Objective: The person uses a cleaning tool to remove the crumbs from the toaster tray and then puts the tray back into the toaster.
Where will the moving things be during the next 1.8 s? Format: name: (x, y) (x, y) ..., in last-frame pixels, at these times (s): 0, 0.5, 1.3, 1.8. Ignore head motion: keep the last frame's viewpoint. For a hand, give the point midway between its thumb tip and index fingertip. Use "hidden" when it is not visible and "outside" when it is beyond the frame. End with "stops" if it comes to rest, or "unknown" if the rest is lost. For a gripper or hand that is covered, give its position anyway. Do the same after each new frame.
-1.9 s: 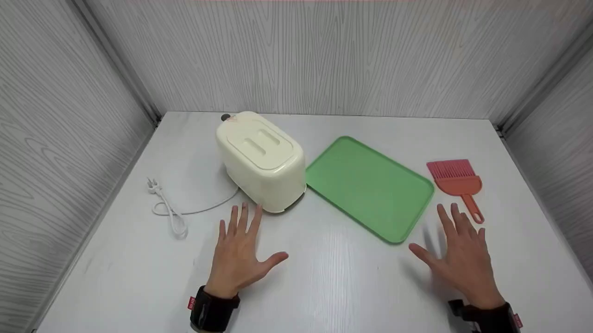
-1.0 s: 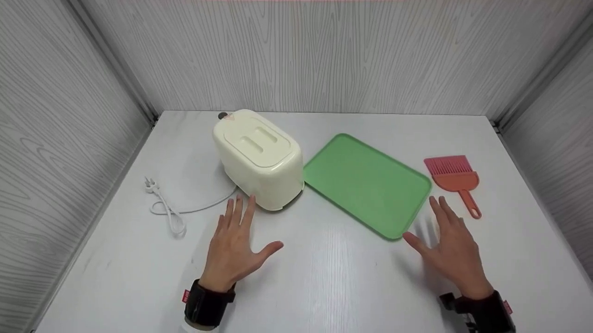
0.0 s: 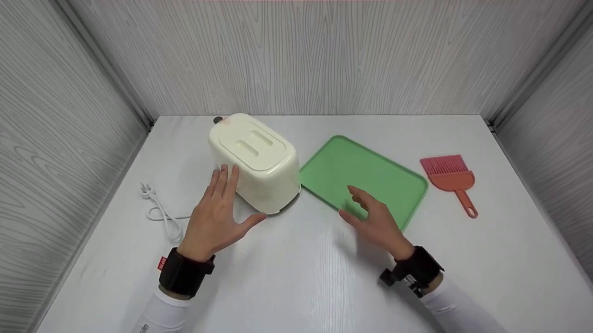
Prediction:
left hand: (247, 186) (245, 166) (253, 160) (254, 161)
right hand: (340, 195) (307, 181) (290, 174) (290, 174)

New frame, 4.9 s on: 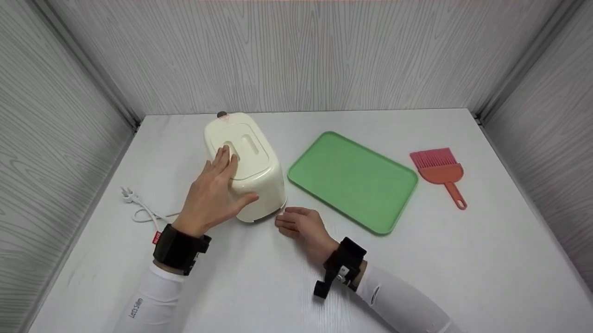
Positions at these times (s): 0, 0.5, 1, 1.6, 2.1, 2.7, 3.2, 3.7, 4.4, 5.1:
metal crumb tray with gray handle: (266, 217) (266, 217) (265, 217) (266, 218) (266, 218) (266, 220) (267, 220) (269, 221) (271, 225) (274, 227)
right hand: (280, 209) (268, 211) (266, 208) (265, 211) (265, 213) (266, 210) (268, 211) (271, 218) (274, 222) (278, 228)

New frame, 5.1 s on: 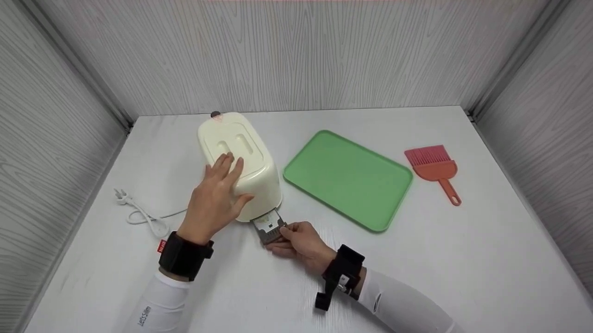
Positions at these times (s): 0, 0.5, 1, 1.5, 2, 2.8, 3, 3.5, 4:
metal crumb tray with gray handle: (270, 227) (271, 230) (273, 232) (275, 235) (277, 238) (279, 241) (280, 242) (283, 244) (292, 243)
right hand: (274, 228) (277, 233) (282, 238) (286, 244) (289, 248) (295, 254) (297, 255) (303, 260) (311, 262)

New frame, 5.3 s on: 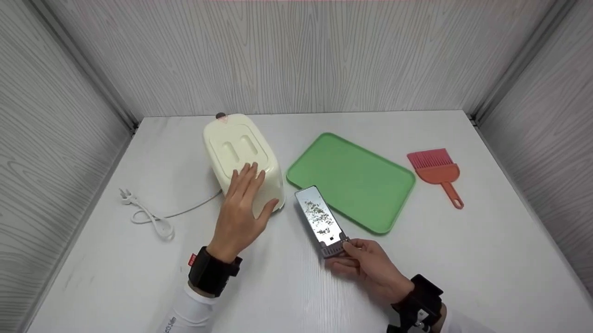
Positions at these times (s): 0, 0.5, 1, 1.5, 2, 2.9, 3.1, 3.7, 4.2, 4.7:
metal crumb tray with gray handle: (321, 220) (331, 208) (337, 196) (337, 190) (333, 192) (336, 196) (337, 196) (336, 198) (335, 194) (334, 192)
left hand: (266, 182) (295, 204) (312, 203) (327, 204) (328, 210) (325, 212) (325, 212) (326, 212) (322, 208) (321, 206)
right hand: (336, 242) (346, 227) (350, 216) (349, 209) (346, 211) (348, 210) (346, 212) (344, 215) (353, 208) (395, 184)

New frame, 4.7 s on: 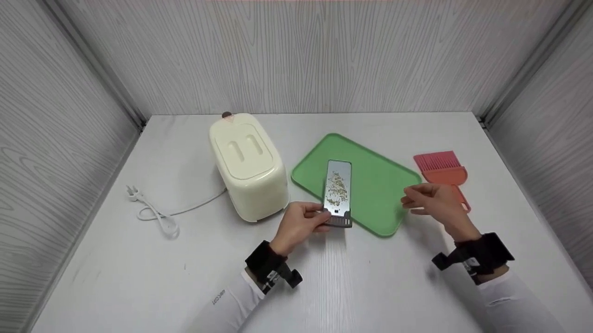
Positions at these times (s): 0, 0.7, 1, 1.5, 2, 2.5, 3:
right hand: (401, 186) (450, 172) (452, 180) (448, 188) (449, 190) (451, 187) (453, 178)

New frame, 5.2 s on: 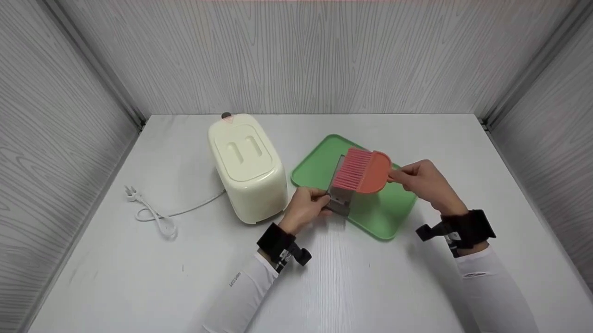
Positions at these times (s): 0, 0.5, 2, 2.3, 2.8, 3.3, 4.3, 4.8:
orange hand brush with pink bristles: (369, 172) (360, 178) (376, 168) (365, 179) (369, 184) (376, 180) (380, 162) (368, 164)
right hand: (385, 174) (375, 174) (390, 165) (380, 174) (383, 180) (389, 176) (395, 162) (382, 160)

